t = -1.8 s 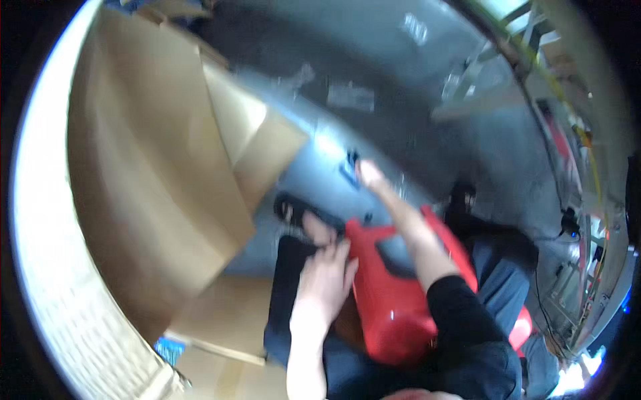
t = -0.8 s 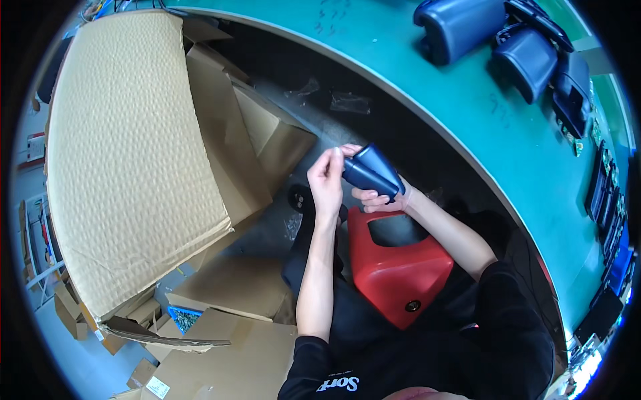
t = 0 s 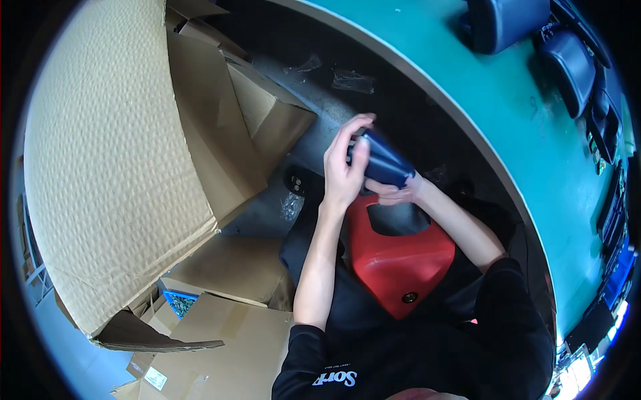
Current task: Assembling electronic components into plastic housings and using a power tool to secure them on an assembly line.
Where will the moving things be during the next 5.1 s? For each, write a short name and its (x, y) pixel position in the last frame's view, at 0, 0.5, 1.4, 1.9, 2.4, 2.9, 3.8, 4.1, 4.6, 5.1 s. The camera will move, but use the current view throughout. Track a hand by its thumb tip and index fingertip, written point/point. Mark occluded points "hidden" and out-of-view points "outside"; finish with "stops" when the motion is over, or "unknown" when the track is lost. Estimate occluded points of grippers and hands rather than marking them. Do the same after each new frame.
dark blue plastic housing: (381, 165) (361, 172) (366, 352) (291, 329) (427, 291) outside hidden hidden hidden hidden
dark blue plastic housing: (389, 155) (368, 164) (423, 355) (401, 270) (462, 324) hidden hidden hidden hidden hidden
dark blue plastic housing: hidden hidden hidden hidden hidden hidden hidden hidden outside (619, 258)
left hand: (366, 136)/(371, 121) (314, 124)/(319, 131) (314, 365)/(315, 333) (260, 348)/(252, 326) (437, 292)/(437, 259) outside (503, 10)/outside unknown
right hand: (379, 156)/(360, 171) (371, 157)/(362, 173) (436, 332)/(363, 331) (414, 252)/(403, 231) (456, 293)/(448, 288) unknown

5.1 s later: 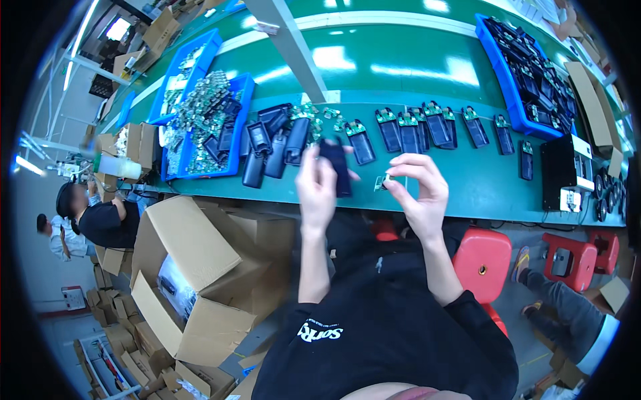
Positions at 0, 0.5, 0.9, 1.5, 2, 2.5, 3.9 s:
dark blue plastic housing: (335, 168) (406, 204) (410, 205) (418, 208) (425, 213) (428, 213) (376, 174)
small green circuit board: (383, 182) (413, 200) (415, 198) (422, 199) (429, 198) (432, 200) (382, 158)
left hand: (329, 158)/(330, 143) (411, 207)/(408, 183) (417, 209)/(415, 185) (420, 208)/(421, 183) (419, 198)/(431, 186) (422, 201)/(431, 187) (337, 171)/(314, 152)
right hand: (386, 180)/(390, 168) (417, 205)/(422, 194) (421, 204)/(426, 194) (425, 208)/(432, 200) (439, 208)/(439, 181) (436, 210)/(435, 184) (395, 176)/(397, 156)

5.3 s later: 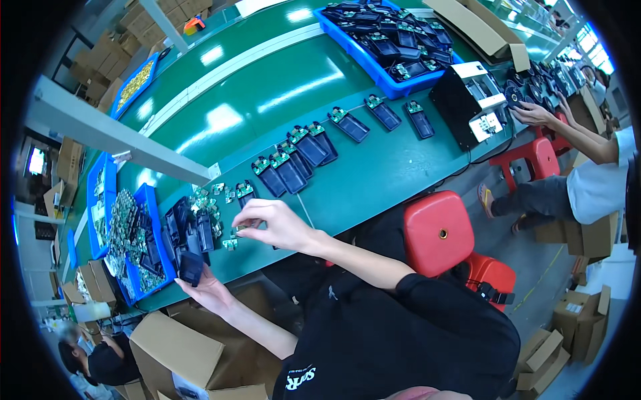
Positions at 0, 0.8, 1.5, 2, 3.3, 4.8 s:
dark blue plastic housing: (190, 268) (312, 252) (312, 255) (309, 252) (315, 250) (301, 225)
small green circuit board: (238, 230) (315, 237) (311, 240) (309, 240) (315, 232) (301, 206)
left hand: (174, 278)/(180, 266) (318, 237)/(311, 217) (322, 246)/(318, 221) (318, 245)/(318, 222) (303, 235)/(311, 215) (207, 229)/(197, 228)
right hand: (243, 238)/(239, 230) (323, 231)/(322, 222) (321, 235)/(318, 227) (319, 238)/(317, 230) (324, 239)/(312, 215) (314, 242)/(307, 234)

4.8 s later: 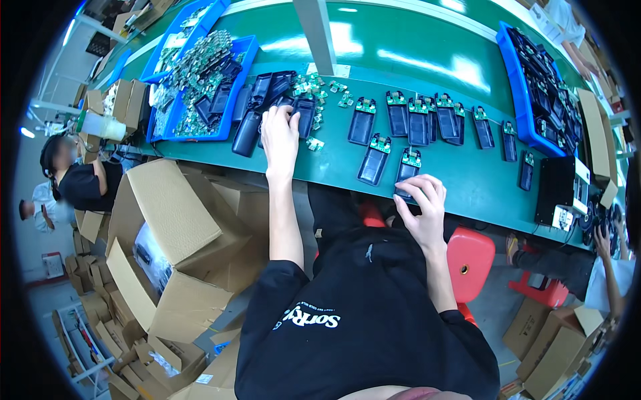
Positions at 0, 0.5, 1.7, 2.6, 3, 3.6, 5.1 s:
dark blue plastic housing: (272, 125) (276, 174) (370, 192) (371, 200) (376, 202) (366, 202) (385, 204)
small green circuit board: (314, 144) (310, 148) (374, 181) (379, 183) (383, 182) (372, 184) (387, 184)
left hand: (297, 115)/(287, 107) (276, 164)/(275, 156) (379, 193)/(374, 165) (366, 182)/(375, 168) (370, 183)/(381, 170) (358, 182)/(371, 169) (373, 184)/(390, 171)
right hand: (397, 196)/(400, 186) (318, 152)/(308, 147) (384, 184)/(388, 175) (382, 189)/(374, 162) (388, 187)/(380, 160) (377, 186)/(369, 163) (395, 196)/(389, 163)

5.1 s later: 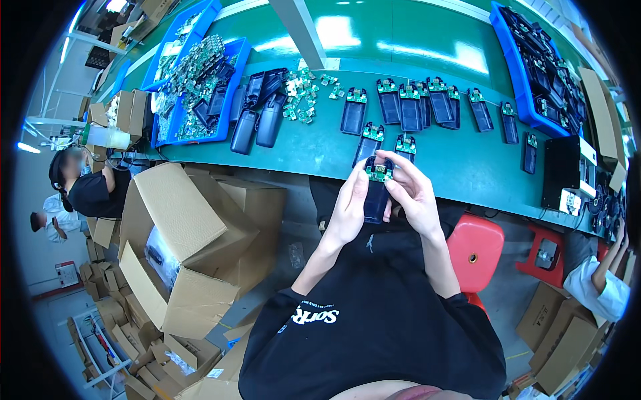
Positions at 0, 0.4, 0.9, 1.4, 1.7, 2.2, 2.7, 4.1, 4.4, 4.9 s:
dark blue plastic housing: (377, 192) (392, 180) (441, 169) (433, 164) stops
dark blue plastic housing: (270, 121) (270, 121) (270, 121) (270, 120) (276, 113) (264, 159) (297, 170) (346, 168) (364, 175) (371, 179)
small green circuit board: (379, 172) (387, 160) (442, 151) (431, 146) stops
small green circuit board: hidden hidden hidden hidden hidden (306, 113) (321, 163) (368, 181) (388, 169) (375, 164)
left hand: (364, 173)/(383, 159) (382, 168)/(390, 147) (420, 191)/(417, 157) (272, 133)/(254, 123) (283, 126)/(262, 115) (264, 159)/(264, 148) (306, 166)/(306, 153) (358, 170)/(359, 156) (360, 168)/(365, 143) (378, 178)/(378, 147)
right hand: (387, 184)/(381, 151) (401, 202)/(423, 161) (430, 188)/(451, 165) (430, 173)/(447, 153) (389, 143)/(397, 113) (312, 118)/(306, 110) (329, 154)/(327, 149) (378, 179)/(378, 165) (392, 167)/(394, 158) (385, 165)/(389, 155)

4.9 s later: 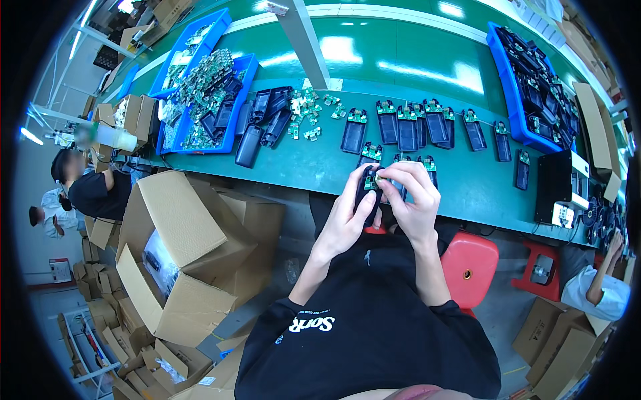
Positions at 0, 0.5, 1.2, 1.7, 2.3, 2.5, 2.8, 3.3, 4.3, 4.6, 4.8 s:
dark blue plastic housing: (368, 195) (370, 195) (376, 197) (380, 201) (381, 209) (389, 212) (389, 216) (381, 211) (451, 176) (452, 175) hidden
small green circuit board: (372, 181) (373, 181) (378, 180) (384, 184) (381, 192) (390, 194) (391, 198) (383, 193) (452, 160) (453, 160) hidden
left hand: (374, 194)/(375, 165) (375, 192)/(377, 166) (365, 179)/(378, 167) (370, 183)/(379, 172) (367, 189)/(372, 176) (378, 190)/(388, 186) (384, 196)/(392, 192) (368, 189)/(376, 180) (292, 150)/(285, 142) (259, 142)/(241, 135) (257, 151)/(238, 144)
right hand: (381, 182)/(385, 172) (382, 182)/(388, 174) (394, 186)/(389, 158) (390, 196)/(387, 164) (397, 203)/(395, 176) (403, 205)/(403, 177) (404, 209)/(403, 185) (403, 214)/(414, 186) (458, 179)/(460, 187) (460, 175)/(466, 175) (414, 157)/(420, 146)

